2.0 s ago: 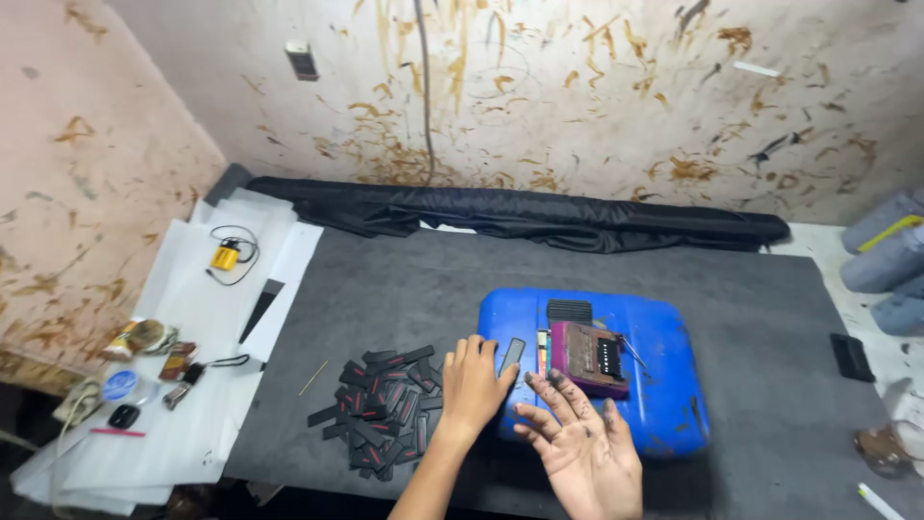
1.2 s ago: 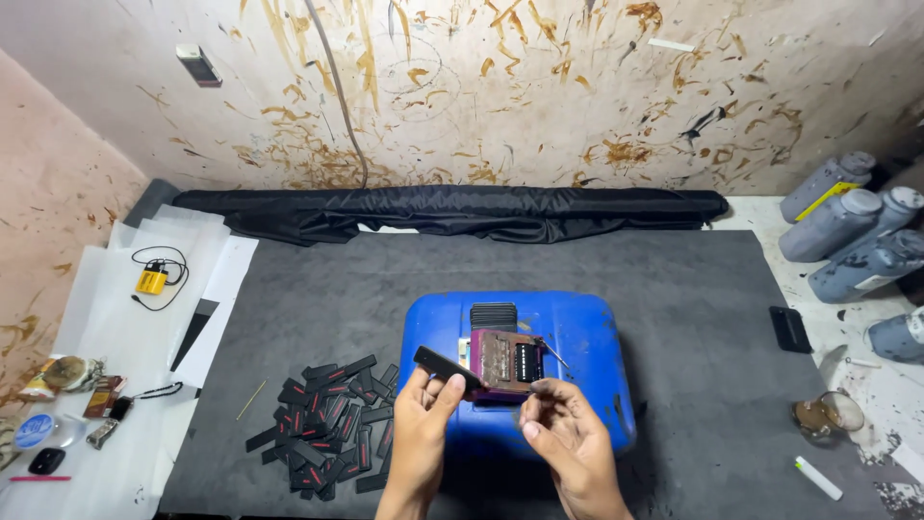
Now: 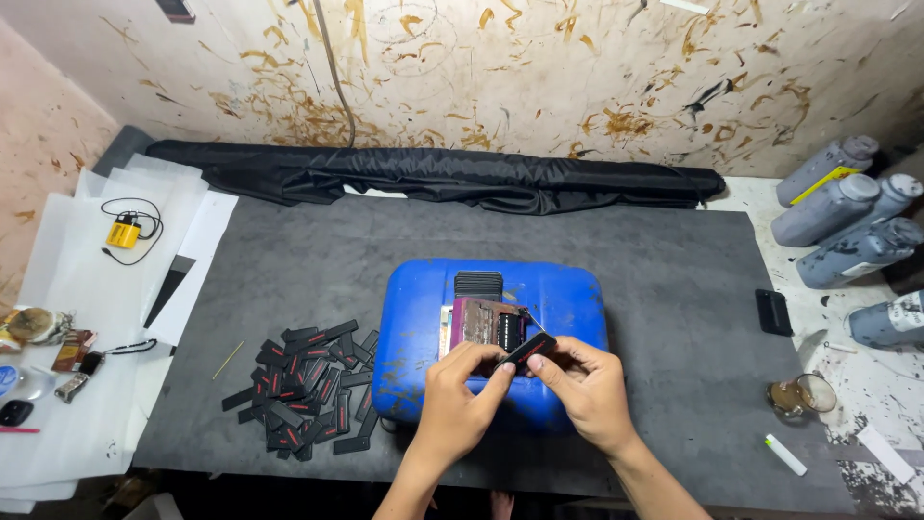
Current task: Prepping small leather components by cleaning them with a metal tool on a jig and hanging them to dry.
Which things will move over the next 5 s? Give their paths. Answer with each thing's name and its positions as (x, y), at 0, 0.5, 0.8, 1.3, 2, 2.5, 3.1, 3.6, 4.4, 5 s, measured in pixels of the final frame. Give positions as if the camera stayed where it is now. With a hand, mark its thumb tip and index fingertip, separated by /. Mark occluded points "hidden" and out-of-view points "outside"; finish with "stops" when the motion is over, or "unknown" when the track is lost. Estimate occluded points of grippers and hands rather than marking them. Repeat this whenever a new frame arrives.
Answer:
black leather strip with red lettering: (525, 352) (529, 317) (519, 319) (522, 318) (531, 319) (526, 313) (513, 317) (529, 322) (537, 323) (531, 365)
left hand: (508, 366)/(506, 362) (433, 363)/(440, 355) (421, 378)/(429, 368) (414, 384)/(423, 373) (416, 386)/(423, 377) (414, 390)/(421, 380) (422, 386)/(430, 377) (440, 378)/(447, 368) (439, 380)/(445, 372) (535, 375)/(528, 352)
right hand: (532, 360)/(528, 358) (536, 323)/(533, 318) (526, 325)/(523, 319) (530, 327)/(530, 323) (537, 322)/(534, 321) (528, 320)/(528, 317) (520, 321)/(523, 318) (541, 328)/(552, 330) (551, 326)/(567, 331) (547, 376)/(550, 372)

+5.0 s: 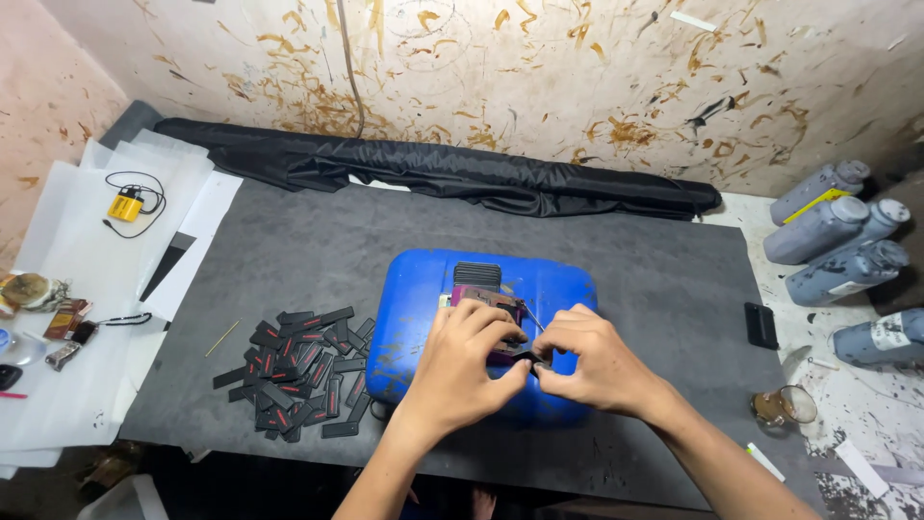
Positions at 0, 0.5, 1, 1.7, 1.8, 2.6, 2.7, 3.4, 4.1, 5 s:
black leather strip with red lettering: (523, 355) (523, 351) (520, 336) (531, 332) (534, 321) (507, 307) (510, 307) (506, 312) (529, 319) (596, 344)
left hand: (527, 363)/(521, 341) (499, 348)/(499, 345) (495, 345)/(495, 339) (482, 360)/(486, 326) (448, 366)/(442, 322) (396, 386)/(387, 363) (398, 384)/(390, 361) (406, 375)/(391, 353) (399, 376)/(382, 353) (492, 384)/(493, 360)
right hand: (538, 368)/(541, 363) (634, 350)/(618, 279) (539, 351)/(530, 324) (528, 338)/(522, 328) (531, 321)/(530, 318) (505, 311)/(509, 307) (508, 313)/(513, 307) (511, 320)/(516, 310) (542, 323)/(557, 325) (598, 350)/(592, 349)

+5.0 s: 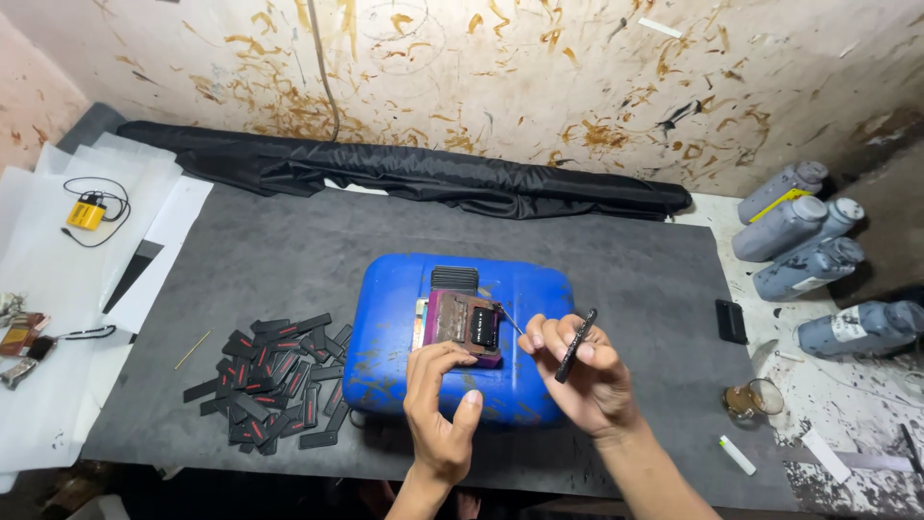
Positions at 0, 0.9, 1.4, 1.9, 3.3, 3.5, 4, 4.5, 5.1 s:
black leather strip with red lettering: (576, 345) (517, 381) (529, 399) (525, 403) (466, 363) (468, 362) (470, 361) stops
thin metal rod tool: (511, 321) (511, 321) (511, 321) (511, 321) (496, 377) (497, 377) (497, 374) (496, 371) (504, 355)
left hand: (474, 389)/(475, 364) (519, 396)/(515, 373) (503, 401)/(502, 386) (507, 409)/(502, 388) (464, 363)/(455, 361) (469, 362)/(460, 360) (472, 362)/(465, 359) stops
right hand: (578, 351)/(572, 351) (516, 396)/(521, 383) (528, 406)/(536, 395) (526, 408)/(533, 399) (508, 384)/(504, 381) (506, 383)/(505, 380) (506, 380)/(505, 374) (507, 378)/(507, 371) (518, 360)/(517, 359)

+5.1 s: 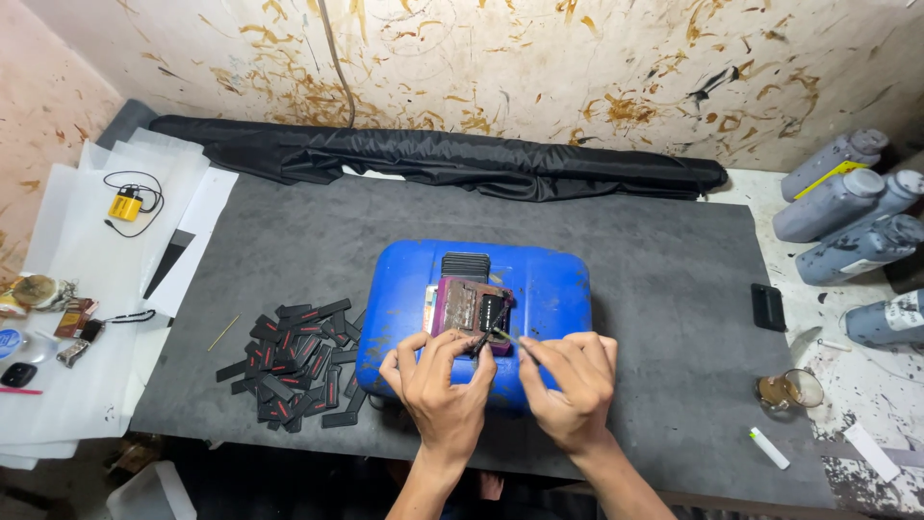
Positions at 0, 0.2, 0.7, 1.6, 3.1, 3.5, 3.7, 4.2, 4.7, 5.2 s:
thin metal rod tool: (511, 339) (515, 339) (525, 334) (492, 372) (560, 302) (554, 296) (535, 292) (515, 291) (536, 284) (518, 283)
left hand: (481, 343)/(474, 344) (480, 344)/(473, 345) (481, 346)/(473, 347) (474, 351)/(465, 351) (473, 353)/(465, 353) (476, 355)/(475, 350) (483, 358)/(479, 354) (486, 362)/(484, 358) (465, 351)/(474, 350) (487, 362)/(484, 356)
right hand: (525, 345)/(523, 343) (529, 346)/(526, 342) (532, 339)/(529, 340) (503, 375)/(502, 372) (573, 310)/(567, 309) (560, 335)/(544, 321) (536, 352)/(523, 330) (527, 355)/(512, 339) (530, 335)/(525, 310) (522, 343)/(515, 313)

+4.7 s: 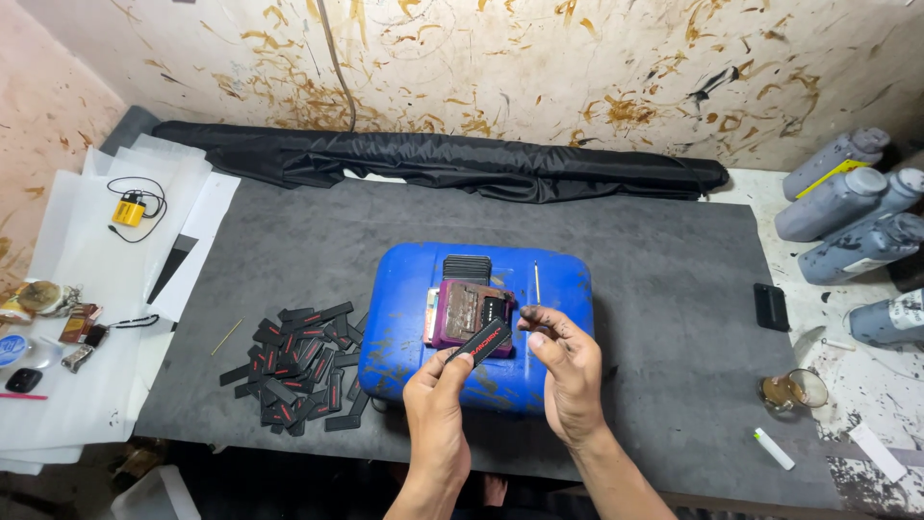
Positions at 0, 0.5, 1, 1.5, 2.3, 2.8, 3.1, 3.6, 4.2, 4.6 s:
black leather strip with red lettering: (481, 344) (498, 353) (514, 359) (515, 354) (501, 362) (498, 366) (464, 365) (419, 356) (469, 378) (479, 384)
thin metal rod tool: (537, 286) (519, 285) (511, 293) (506, 299) (499, 306) (497, 310) (557, 288) (541, 354) (620, 367) (589, 381)
left hand: (468, 354)/(476, 352) (489, 365)/(487, 359) (503, 374)/(500, 372) (510, 371)/(502, 367) (492, 376)/(483, 351) (499, 383)/(489, 374) (464, 366)/(459, 357) (413, 361)/(416, 354) (460, 373)/(470, 374) (473, 378)/(480, 382)
right hand: (532, 337)/(526, 313) (524, 346)/(517, 316) (519, 353)/(519, 329) (509, 361)/(513, 341) (499, 366)/(502, 343) (498, 369)/(499, 347) (545, 341)/(539, 309) (531, 397)/(520, 391) (610, 362)/(637, 392) (606, 356)/(627, 363)

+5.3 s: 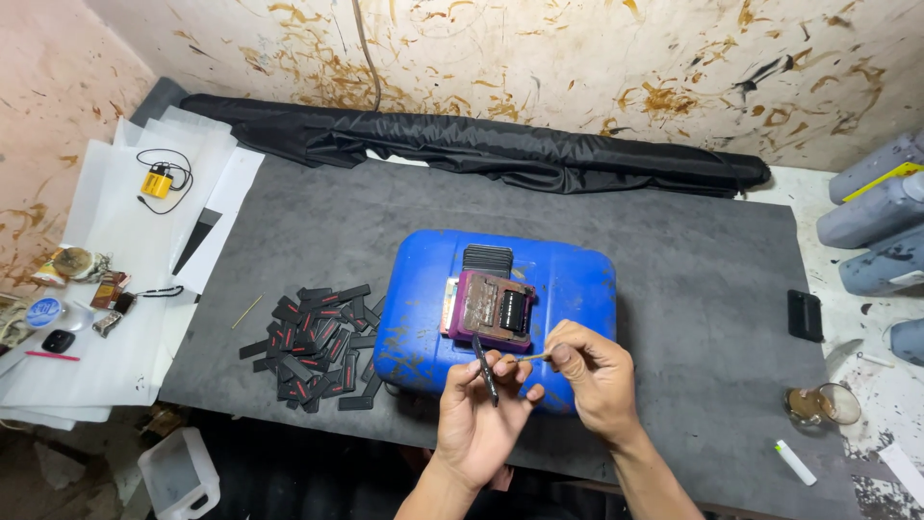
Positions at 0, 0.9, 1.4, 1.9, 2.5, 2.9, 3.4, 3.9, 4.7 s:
black leather strip with red lettering: (485, 370) (485, 383) (474, 363) (472, 361) (473, 363) (476, 362) (470, 365) (483, 367) (505, 383)
thin metal rod tool: (531, 357) (504, 340) (536, 335) (483, 382) (492, 386) (491, 391) (504, 375) (556, 345) (521, 347)
left hand: (480, 361)/(490, 364) (482, 374)/(489, 380) (467, 362)/(477, 356) (472, 365)/(465, 364) (480, 372)/(469, 366) (483, 382)/(472, 367) (476, 370)/(465, 369) (475, 367)/(482, 358) (499, 373)/(503, 382)
right hand: (556, 347)/(548, 362) (521, 337)/(519, 336) (557, 338)/(551, 335) (496, 400)/(506, 418) (505, 404)/(511, 416) (504, 407)/(510, 416) (517, 386)/(519, 400) (577, 358)/(570, 355) (543, 350)/(539, 352)

